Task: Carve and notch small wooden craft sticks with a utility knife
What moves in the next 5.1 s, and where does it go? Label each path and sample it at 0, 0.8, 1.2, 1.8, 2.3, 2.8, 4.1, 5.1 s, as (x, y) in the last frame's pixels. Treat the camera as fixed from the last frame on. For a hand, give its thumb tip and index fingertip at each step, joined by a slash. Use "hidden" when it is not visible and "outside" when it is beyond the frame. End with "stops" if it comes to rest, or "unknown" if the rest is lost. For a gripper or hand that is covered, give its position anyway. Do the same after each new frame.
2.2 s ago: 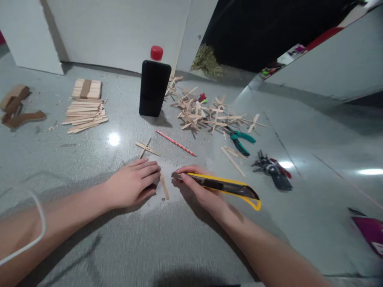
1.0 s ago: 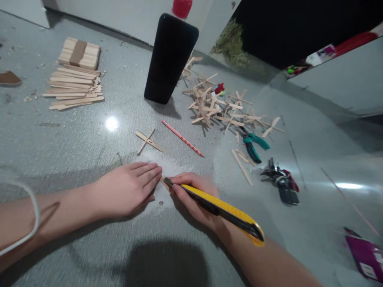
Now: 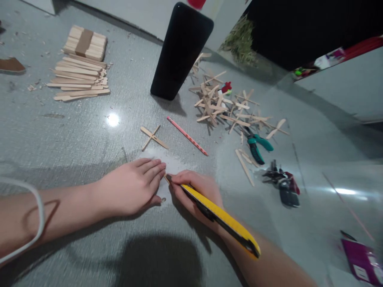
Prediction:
yellow utility knife: (217, 214) (217, 215) (221, 212) (218, 208) (215, 215) (216, 219) (217, 214) (228, 204)
left hand: (164, 198)/(164, 172) (163, 188)/(164, 171) (164, 191)/(164, 172) (162, 189)/(166, 172) (162, 186)/(163, 172) (162, 185)/(163, 173) (161, 186)/(164, 174) (159, 186)/(164, 173)
right hand: (174, 184)/(172, 188) (175, 188)/(176, 193) (177, 187)/(177, 190) (174, 185)/(173, 185) (172, 185)/(172, 190) (175, 188)/(175, 194) (174, 184)/(172, 188) (182, 180)/(183, 180)

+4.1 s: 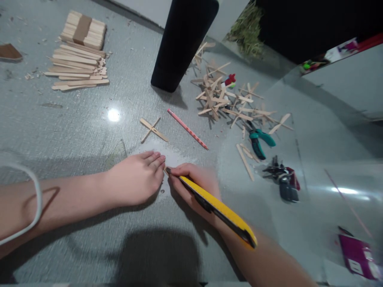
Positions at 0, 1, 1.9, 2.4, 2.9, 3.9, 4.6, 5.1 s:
yellow utility knife: (214, 205) (226, 195) (217, 201) (213, 204) (217, 202) (219, 195) stops
left hand: (160, 178)/(163, 166) (158, 177)/(163, 165) (162, 168)/(163, 168) (163, 165)/(162, 166) (163, 166)/(163, 170) (160, 178)/(156, 175) (160, 177)/(158, 174) (156, 180)/(157, 175)
right hand: (172, 176)/(170, 179) (181, 172)/(181, 172) (173, 179)/(171, 178) (171, 181)/(169, 180) (174, 179)/(172, 179) (174, 175)/(169, 175) stops

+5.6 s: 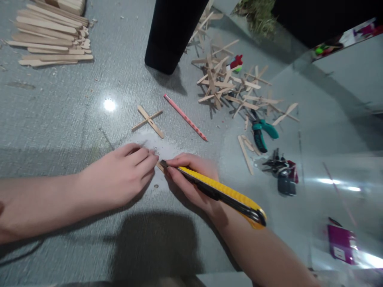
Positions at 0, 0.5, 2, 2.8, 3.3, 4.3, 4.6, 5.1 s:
yellow utility knife: (218, 191) (215, 194) (212, 200) (210, 207) (209, 207) (213, 202) (219, 194) (217, 200)
left hand: (146, 174)/(152, 166) (146, 176)/(151, 167) (146, 176)/(153, 165) (153, 197)/(152, 164) (154, 196)/(152, 164) (154, 196)/(153, 166) (154, 175)/(152, 166) (150, 157)/(153, 161)
right hand: (168, 168)/(165, 170) (167, 169)/(164, 170) (166, 171)/(164, 173) (165, 172)/(162, 176) (166, 173)/(165, 178) (169, 175)/(168, 178) (171, 172)/(170, 172) (168, 175)/(165, 175)

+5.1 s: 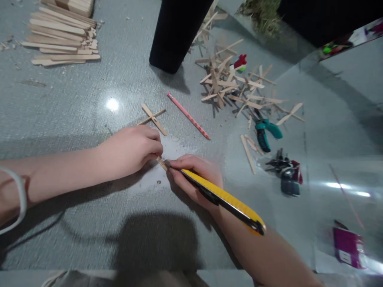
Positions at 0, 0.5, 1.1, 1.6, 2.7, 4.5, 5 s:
yellow utility knife: (218, 195) (215, 196) (213, 197) (211, 199) (205, 207) hidden (237, 189)
left hand: (153, 154)/(156, 158) (154, 154)/(160, 162) (156, 154)/(161, 162) (156, 154)/(161, 161) (155, 156)/(158, 164) (156, 164)/(156, 161) (153, 152)/(154, 157)
right hand: (171, 170)/(168, 170) (169, 173)/(167, 171) (169, 173)/(165, 171) (169, 173)/(164, 172) (169, 176)/(162, 177) unknown

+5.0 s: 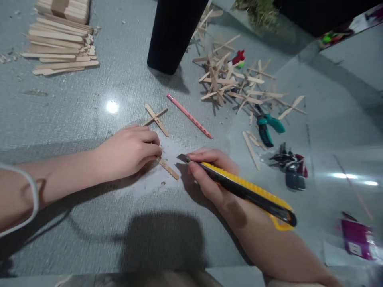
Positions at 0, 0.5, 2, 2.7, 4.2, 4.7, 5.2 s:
yellow utility knife: (242, 188) (220, 193) (209, 209) (213, 199) (219, 207) (212, 199) (211, 204)
left hand: (156, 154)/(157, 159) (155, 155)/(160, 161) (157, 157)/(160, 161) (161, 159)/(160, 163) (155, 158)/(159, 166) stops
right hand: (188, 164)/(187, 162) (173, 172)/(169, 171) (170, 177)/(168, 179) (172, 175)/(169, 178) (177, 178)/(172, 179) (172, 174)/(166, 176) (172, 177)/(165, 177)

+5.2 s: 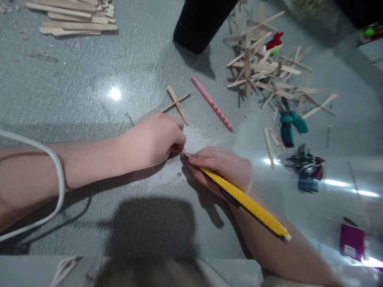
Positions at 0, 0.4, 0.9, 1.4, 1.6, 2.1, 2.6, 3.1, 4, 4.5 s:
yellow utility knife: (239, 199) (238, 199) (232, 207) (228, 210) (229, 212) (244, 200) (240, 199) (233, 205) (250, 198) (240, 199)
right hand: (190, 167)/(184, 166) (189, 168)/(185, 167) (187, 168)/(184, 171) (188, 169)/(187, 173) (189, 170)/(188, 175) (193, 169)/(191, 169) (191, 167)/(188, 168) (189, 169)/(184, 170) (195, 167)/(193, 169) (192, 167)/(187, 167)

